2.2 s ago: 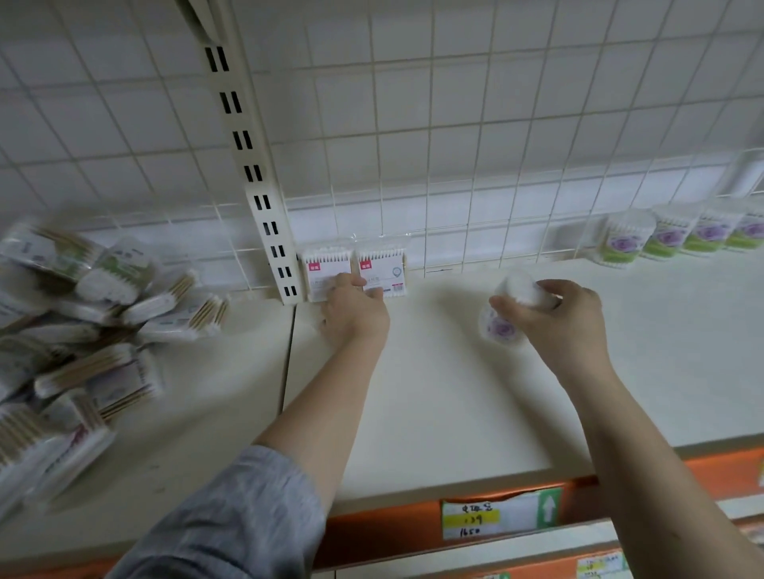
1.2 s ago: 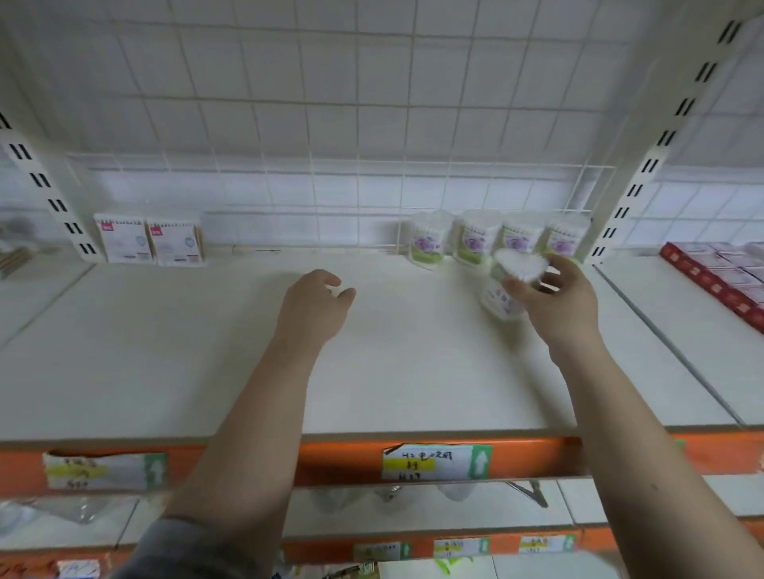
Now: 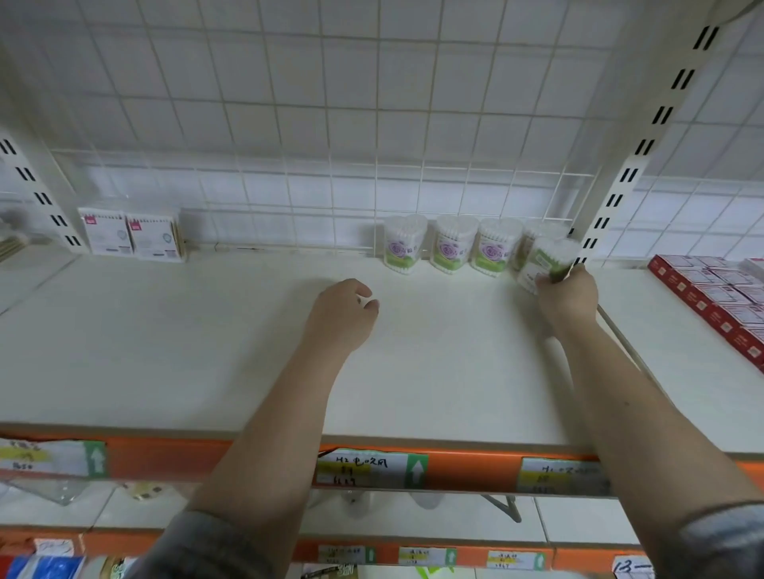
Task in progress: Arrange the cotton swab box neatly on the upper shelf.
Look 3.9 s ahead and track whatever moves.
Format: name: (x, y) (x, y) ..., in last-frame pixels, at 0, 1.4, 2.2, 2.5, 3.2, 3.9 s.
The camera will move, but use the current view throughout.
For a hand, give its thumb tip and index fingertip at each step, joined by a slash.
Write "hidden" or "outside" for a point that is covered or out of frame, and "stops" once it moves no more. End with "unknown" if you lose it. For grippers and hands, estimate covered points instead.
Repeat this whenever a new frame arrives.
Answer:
left hand: (369, 296)/(366, 290) outside outside outside outside outside
right hand: (544, 278)/(556, 278) (3, 386)/(34, 360) outside outside outside outside

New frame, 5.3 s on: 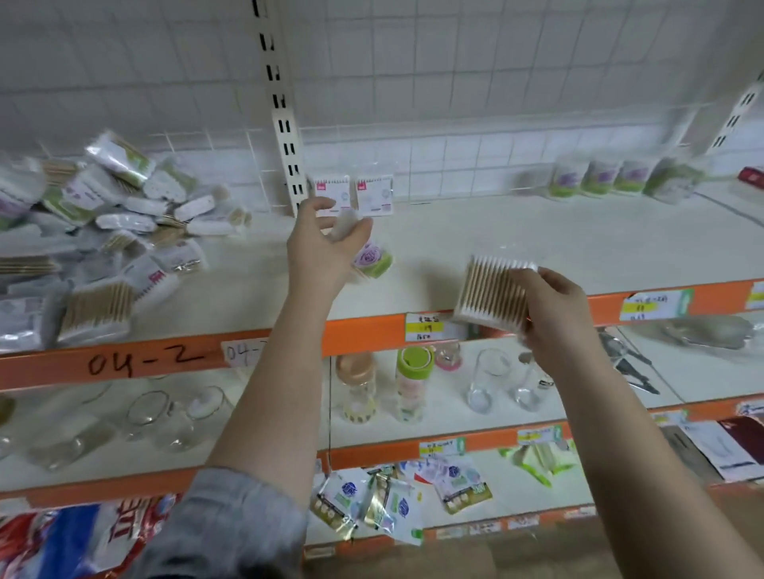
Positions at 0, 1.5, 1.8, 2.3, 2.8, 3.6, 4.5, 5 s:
heart-shaped swab box with green and purple label: (365, 254) (638, 181) (648, 183) (643, 183) (643, 183) (643, 183) (643, 183) hidden
flat cotton swab packet with pink logo: (495, 293) (728, 221) (735, 221) (724, 214) (580, 240) (440, 215) (424, 186) (412, 189)
left hand: (367, 217)/(337, 202) (668, 159)/(646, 152) (675, 173)/(657, 159) (664, 156)/(660, 142) (570, 219)/(587, 199) (430, 203)/(440, 190) (357, 225)/(350, 220) (337, 232)/(328, 228)
right hand: (509, 268)/(507, 271) (753, 191)/(738, 196) (753, 190)/(742, 196) (741, 188)/(742, 196) (592, 212)/(589, 221) (432, 230)/(441, 222) (425, 191)/(430, 193) (419, 194)/(421, 196)

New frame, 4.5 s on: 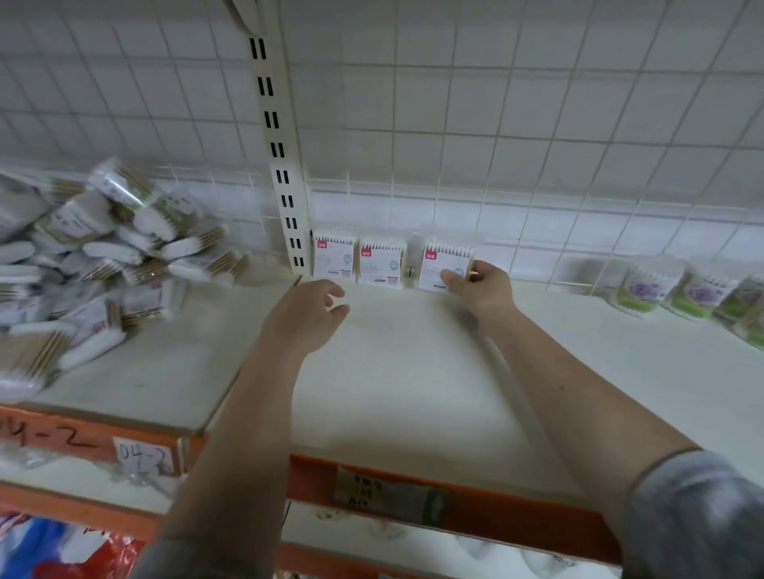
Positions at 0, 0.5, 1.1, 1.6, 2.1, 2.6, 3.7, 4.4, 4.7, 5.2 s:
flat cotton swab packet with pink logo: (29, 356) (29, 356) (29, 356) (29, 356) (24, 357) outside (118, 315) (74, 381) (76, 432) (236, 463)
flat cotton swab packet with pink logo: (92, 331) (92, 331) (92, 331) (92, 331) (92, 331) (92, 331) (82, 324) (35, 300) (47, 335) (162, 351)
left hand: (343, 303)/(341, 293) (318, 307)/(315, 297) (183, 283)/(191, 272) outside/(12, 292) outside outside (72, 331)/(128, 286) (71, 299)/(39, 297) (75, 315)/(72, 321) (190, 327)/(177, 335)
right hand: (442, 273)/(448, 276) (438, 272)/(443, 272) (374, 296)/(364, 297) (175, 324)/(194, 316) (9, 339)/(95, 313) (57, 354)/(12, 319) (195, 308)/(175, 311) (190, 355)/(176, 352) (200, 406)/(197, 409) (354, 409)/(341, 434)

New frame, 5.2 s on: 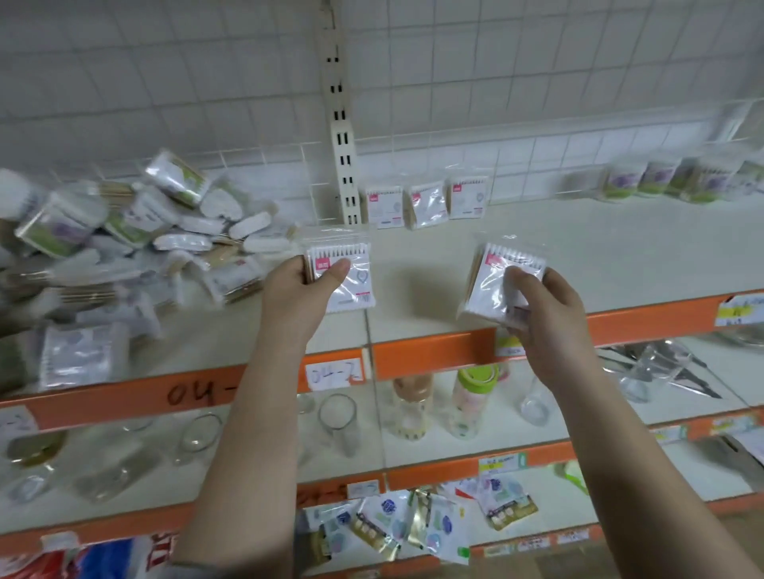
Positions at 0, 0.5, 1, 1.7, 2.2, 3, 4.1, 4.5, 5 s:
flat cotton swab packet with pink logo: (504, 283) (600, 228) (532, 189) (506, 190) stops
flat cotton swab packet with pink logo: (339, 276) (475, 243) (462, 220) (443, 224) (503, 192) (557, 187) (548, 192) stops
left hand: (346, 257)/(342, 264) (470, 228)/(465, 241) (464, 204)/(439, 230) (438, 212)/(433, 216) (495, 187)/(489, 184) (549, 182)/(531, 176) (495, 218)/(478, 212) (474, 227)/(458, 224) (449, 244)/(431, 238)
right hand: (506, 275)/(513, 286) (599, 216)/(593, 214) (531, 181)/(528, 182) (506, 190)/(504, 188) (566, 228)/(567, 231) (636, 240)/(629, 224) (554, 203)/(568, 180) (552, 200)/(559, 184) (552, 212)/(549, 198)

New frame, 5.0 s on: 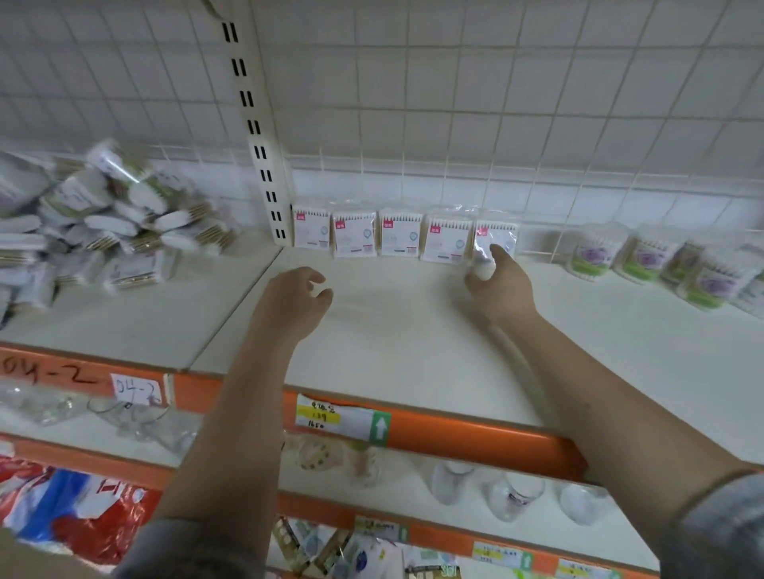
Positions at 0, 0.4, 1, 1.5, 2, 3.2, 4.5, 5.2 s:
flat cotton swab packet with pink logo: (140, 269) (140, 269) (140, 269) (137, 269) (131, 265) (151, 297) (333, 243) (303, 232)
flat cotton swab packet with pink logo: hidden hidden hidden hidden outside (39, 216) (206, 273) (179, 274)
left hand: (327, 284)/(320, 273) (197, 285)/(197, 275) (16, 244)/(28, 234) outside outside (47, 225)/(52, 223) (199, 241)/(190, 269) (178, 245)/(165, 270)
right hand: (474, 274)/(482, 256) (363, 302)/(380, 267) (168, 279)/(194, 253) (123, 259)/(177, 251) (118, 266)/(168, 240) (178, 282)/(161, 289) (343, 216)/(347, 232) (313, 222)/(327, 211)

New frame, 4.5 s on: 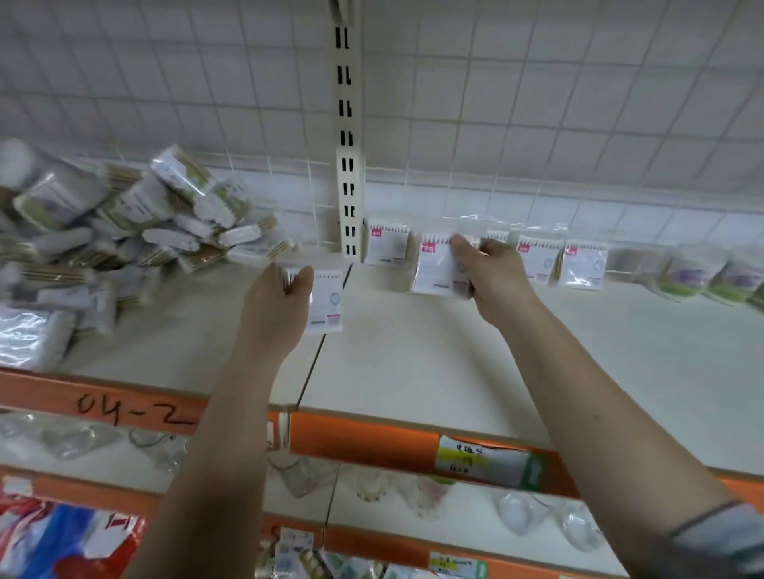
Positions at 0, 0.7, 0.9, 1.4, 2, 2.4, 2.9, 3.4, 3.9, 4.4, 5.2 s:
flat cotton swab packet with pink logo: (443, 265) (383, 250) stops
flat cotton swab packet with pink logo: (316, 298) (277, 298) (279, 296) (366, 278) (437, 261) stops
left hand: (303, 262)/(294, 293) (272, 265)/(256, 293) (276, 264)/(256, 293) (362, 258)/(360, 262) (436, 243)/(423, 249) (433, 245)/(416, 229) (396, 242)/(393, 232) (281, 277)/(285, 276) (89, 241)/(106, 238) outside outside
right hand: (450, 236)/(456, 252) (394, 239)/(406, 227) (396, 242)/(412, 216) (455, 279)/(460, 284) (529, 342)/(527, 320) (528, 341)/(527, 322) (521, 347)/(519, 326) (430, 343)/(428, 321) (242, 319)/(256, 296) (73, 319)/(94, 294) (38, 331)/(55, 311)

